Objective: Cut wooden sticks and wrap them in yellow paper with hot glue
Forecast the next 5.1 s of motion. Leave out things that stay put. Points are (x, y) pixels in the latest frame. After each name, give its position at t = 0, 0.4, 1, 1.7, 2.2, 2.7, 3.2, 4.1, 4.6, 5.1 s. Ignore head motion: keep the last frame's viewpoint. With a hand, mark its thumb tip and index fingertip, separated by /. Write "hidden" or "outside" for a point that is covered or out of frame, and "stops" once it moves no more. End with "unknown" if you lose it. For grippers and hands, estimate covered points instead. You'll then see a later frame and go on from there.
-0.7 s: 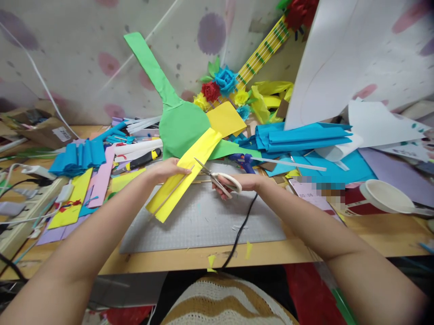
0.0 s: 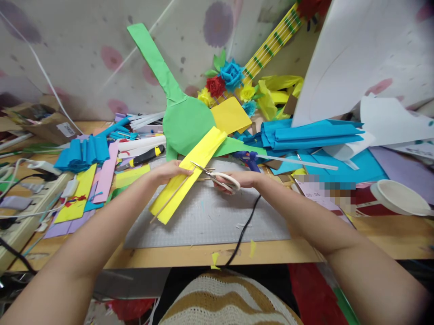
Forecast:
white-handled scissors: (216, 177) (216, 176) (216, 178) (213, 176) (214, 179) (227, 183) stops
folded yellow paper: (188, 175) (189, 176) (191, 177) (188, 180) (184, 182) (169, 187) (169, 186) (174, 188) stops
long folded yellow paper piece: hidden hidden hidden hidden hidden (205, 155) (201, 154) (200, 153) (152, 162) (93, 173)
thin wooden stick: (174, 194) (174, 195) (175, 198) (173, 202) (168, 202) (171, 188) (170, 189) stops
left hand: (196, 175)/(194, 173) (196, 175)/(194, 174) (196, 176)/(195, 175) (197, 178)/(199, 178) (188, 174)/(191, 174) (177, 163)/(174, 161) (172, 165)/(167, 162) (191, 168)/(183, 152) unknown
right hand: (214, 181)/(219, 187) (215, 182)/(220, 186) (216, 183)/(222, 186) (211, 181)/(215, 185) (210, 187)/(217, 187) (217, 178)/(218, 171) (204, 158)/(213, 151) (203, 158)/(202, 152) (201, 173)/(200, 173) (195, 176)/(195, 173)

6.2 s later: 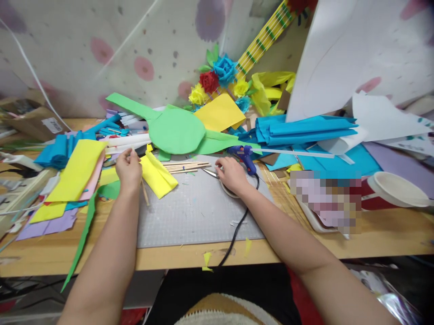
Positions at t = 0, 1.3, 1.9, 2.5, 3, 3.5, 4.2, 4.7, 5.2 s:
folded yellow paper: (157, 173) (141, 179) stops
thin wooden stick: (142, 183) (181, 136) stops
left hand: (136, 153)/(136, 151) (150, 146)/(144, 143) (166, 144)/(168, 137) (186, 150)/(182, 139) (188, 151)/(183, 141) (188, 152)/(182, 142) (187, 153)/(181, 142) (188, 152)/(181, 142) (183, 145)/(178, 138)
right hand: (218, 168)/(216, 167) (202, 138)/(200, 141) (198, 142)/(197, 142) (199, 139)/(196, 140) (201, 137)/(197, 138) (200, 138)/(197, 140) (202, 137)/(197, 138) (199, 139)/(197, 139) (196, 140)/(194, 141)

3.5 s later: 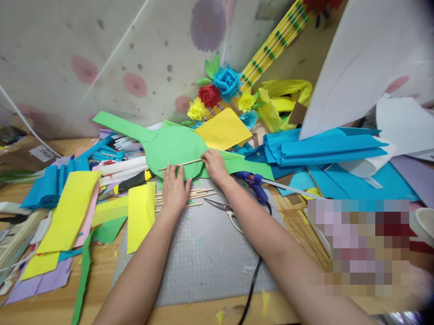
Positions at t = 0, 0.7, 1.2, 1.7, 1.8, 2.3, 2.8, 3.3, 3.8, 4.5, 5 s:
white-handled scissors: (227, 209) (227, 209) (227, 209) (227, 209) (227, 209) (227, 209) (232, 210) (236, 197) (213, 204) stops
thin wooden stick: (182, 164) (182, 165) (181, 165) (181, 166) (183, 170) (171, 196) (172, 207) (175, 209) (184, 212) (198, 212) (193, 209)
left hand: (190, 179)/(183, 166) (190, 179)/(182, 167) (190, 179)/(182, 167) (184, 174)/(178, 164) (187, 173)/(183, 166) (198, 191)/(196, 191) (188, 197)/(187, 198) (186, 199)/(188, 195) (194, 201)/(197, 197) (208, 208)/(210, 208) (202, 203)/(204, 204)
right hand: (202, 159)/(200, 160) (205, 158)/(200, 159) (201, 160)/(199, 160) (198, 164)/(196, 164) (196, 167)/(194, 168) (201, 188)/(199, 189) (238, 217)/(239, 209) (233, 210)/(237, 200) (209, 218)/(216, 206) (219, 216)/(218, 206) (215, 211)/(218, 207)

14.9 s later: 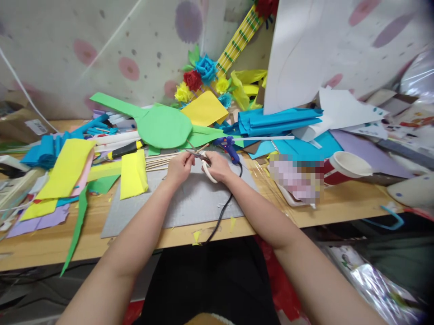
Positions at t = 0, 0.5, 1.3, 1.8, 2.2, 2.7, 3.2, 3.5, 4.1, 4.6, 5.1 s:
white-handled scissors: (205, 162) (197, 159) (202, 173) (202, 173) (202, 173) (202, 173) (202, 163) (201, 159) (200, 156) (198, 160) (197, 160)
thin wooden stick: (183, 163) (178, 161) (178, 173) (179, 174) (178, 169) (175, 167) (167, 167) (162, 163) (175, 166) stops
left hand: (192, 156)/(193, 164) (182, 153)/(184, 154) (197, 165)/(196, 165) (199, 168)/(194, 170) (193, 164)/(192, 164) (189, 163)/(189, 163) (182, 157)/(180, 161) (172, 146)/(175, 152) (188, 157)/(189, 161) (188, 160)/(191, 161) (187, 159)/(190, 164)
right hand: (202, 165)/(203, 163) (197, 167)/(198, 162) (194, 155)/(195, 164) (195, 155)/(195, 169) (198, 156)/(196, 164) (213, 153)/(206, 145) (208, 173)/(212, 162) (210, 170)/(210, 165) (198, 169)/(203, 160) (197, 174)/(203, 166) (196, 171)/(204, 167)

